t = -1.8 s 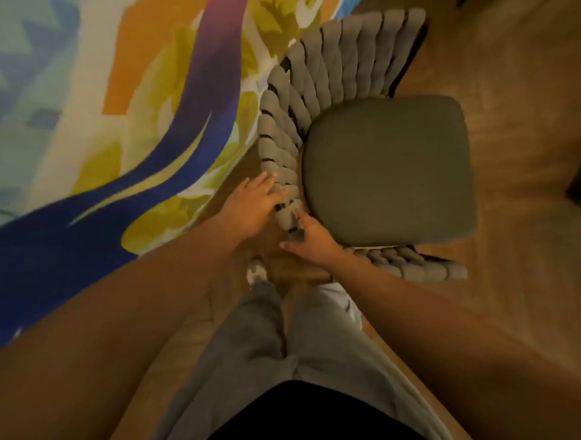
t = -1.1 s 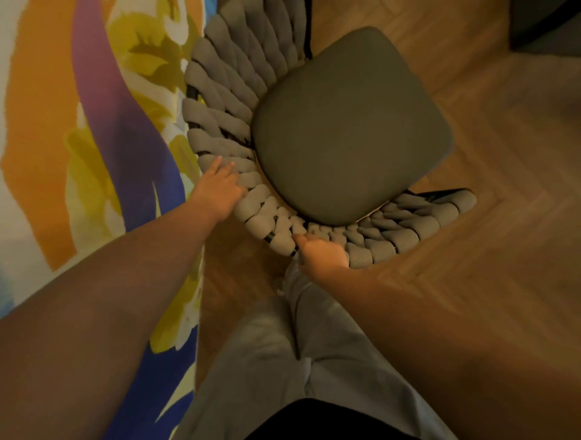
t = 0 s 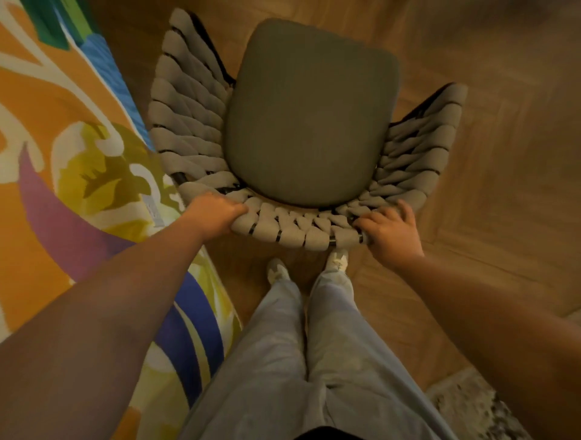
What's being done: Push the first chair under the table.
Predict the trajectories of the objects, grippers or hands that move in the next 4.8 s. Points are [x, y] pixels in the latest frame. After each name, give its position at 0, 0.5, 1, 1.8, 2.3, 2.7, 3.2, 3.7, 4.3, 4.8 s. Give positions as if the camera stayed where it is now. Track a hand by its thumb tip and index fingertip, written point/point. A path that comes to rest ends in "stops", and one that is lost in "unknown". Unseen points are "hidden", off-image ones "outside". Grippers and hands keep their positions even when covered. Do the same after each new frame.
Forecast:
woven chair with olive seat: [304, 132] [302, 98] [311, 38] outside outside outside outside outside outside outside
left hand: [238, 225]/[244, 211] [233, 176]/[239, 177] [245, 118]/[254, 120] [244, 28]/[250, 29] outside outside outside outside outside outside
right hand: [372, 241]/[360, 224] [350, 198]/[346, 190] [364, 145]/[358, 134] [364, 61]/[357, 45] outside outside outside outside outside outside

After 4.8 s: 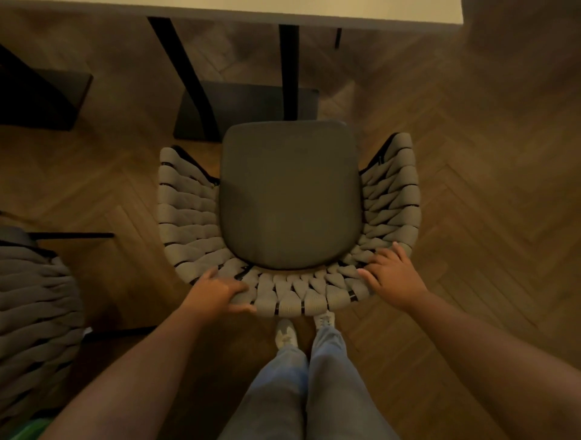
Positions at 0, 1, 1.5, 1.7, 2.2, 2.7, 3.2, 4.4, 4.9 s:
woven chair with olive seat: [290, 215] [293, 216] [295, 204] [298, 194] [297, 160] [308, 138] [318, 123] [318, 121] [317, 118]
left hand: [259, 304]/[250, 287] [182, 219]/[161, 214] [185, 198]/[171, 195] [190, 179]/[180, 175] [195, 137]/[184, 133] [211, 108]/[200, 104] [228, 88]/[215, 84] [282, 163]/[296, 153] [282, 158]/[297, 148]
right hand: [358, 269]/[363, 273] [395, 198]/[411, 194] [400, 178]/[408, 183] [403, 168]/[411, 174] [400, 134]/[408, 139] [411, 112]/[418, 119] [418, 89]/[429, 97] [362, 190]/[351, 168] [361, 188]/[350, 166]

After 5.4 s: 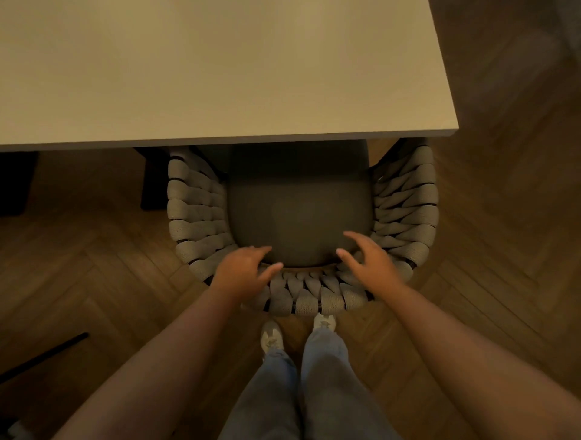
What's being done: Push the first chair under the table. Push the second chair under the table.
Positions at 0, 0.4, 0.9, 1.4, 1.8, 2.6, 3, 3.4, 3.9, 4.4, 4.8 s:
woven chair with olive seat: [11, 425] [11, 425] [11, 425] [11, 425] [11, 425] [11, 425] outside outside outside outside outside
left hand: [282, 262]/[271, 241] [231, 242]/[219, 222] [106, 361]/[95, 337] outside outside outside outside outside outside outside outside
right hand: [338, 250]/[343, 230] [304, 253]/[323, 218] [183, 353]/[187, 286] outside outside outside outside outside outside outside outside

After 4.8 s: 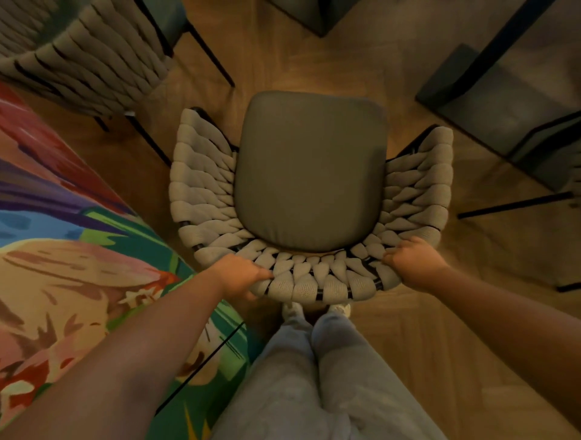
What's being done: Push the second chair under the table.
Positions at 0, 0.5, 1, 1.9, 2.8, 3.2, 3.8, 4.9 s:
woven chair with olive seat: [310, 192] [371, 183] [373, 172] [370, 175] [416, 167] [429, 150] [436, 135] [435, 139]
left hand: [260, 292]/[277, 271] [323, 256]/[341, 241] [326, 238]/[343, 221] [286, 145]/[264, 122] [349, 99]/[334, 75] [368, 75]/[353, 54] [384, 56]/[368, 32] outside
right hand: [397, 267]/[382, 260] [466, 271]/[448, 259] [459, 244]/[479, 229] [478, 234]/[510, 243] [518, 235]/[549, 247] [539, 209]/[569, 219] [564, 176]/outside outside

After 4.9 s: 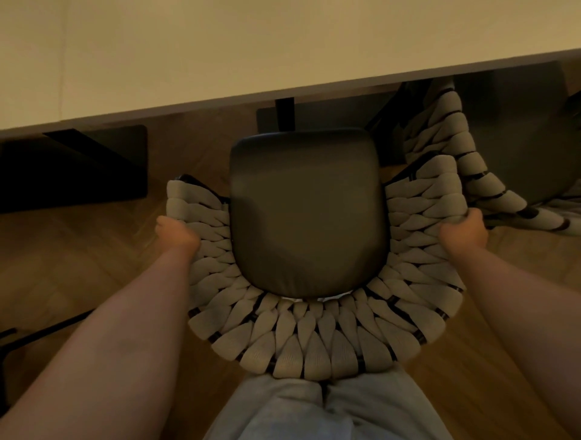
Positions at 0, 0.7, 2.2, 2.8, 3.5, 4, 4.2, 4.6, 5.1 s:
woven chair with olive seat: [311, 247] [317, 225] [304, 187] [299, 180] [303, 183] [304, 182] [305, 182] outside outside
left hand: [187, 232]/[170, 223] [192, 216]/[174, 208] [252, 237]/[239, 257] [236, 212]/[228, 233] [284, 278]/[287, 256] [286, 275]/[284, 249] [285, 245]/[276, 234] [266, 202]/[257, 190] [164, 257]/[157, 246]
right hand: [442, 224]/[459, 214] [449, 193]/[460, 182] [381, 216]/[397, 233] [381, 200]/[393, 216] [377, 210]/[397, 228] [377, 211]/[394, 226] [377, 203]/[378, 205] [358, 189]/[358, 171] [232, 226]/[223, 193]

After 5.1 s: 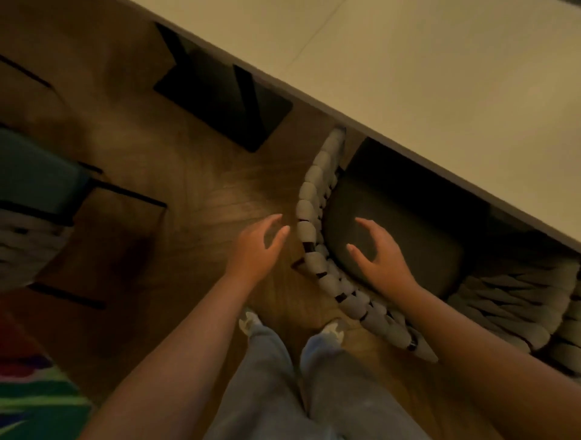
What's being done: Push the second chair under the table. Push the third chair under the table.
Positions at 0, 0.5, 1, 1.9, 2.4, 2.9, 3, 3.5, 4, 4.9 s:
woven chair with teal seat: [36, 204] [36, 204] [36, 204] [36, 204] outside outside outside outside [60, 206] [109, 197]
left hand: [285, 227]/[281, 213] [70, 264]/[80, 250] outside outside outside outside outside outside outside outside
right hand: [347, 245]/[356, 216] [132, 251]/[139, 215] outside outside outside outside outside outside outside/[7, 272] [32, 269]/[68, 257]

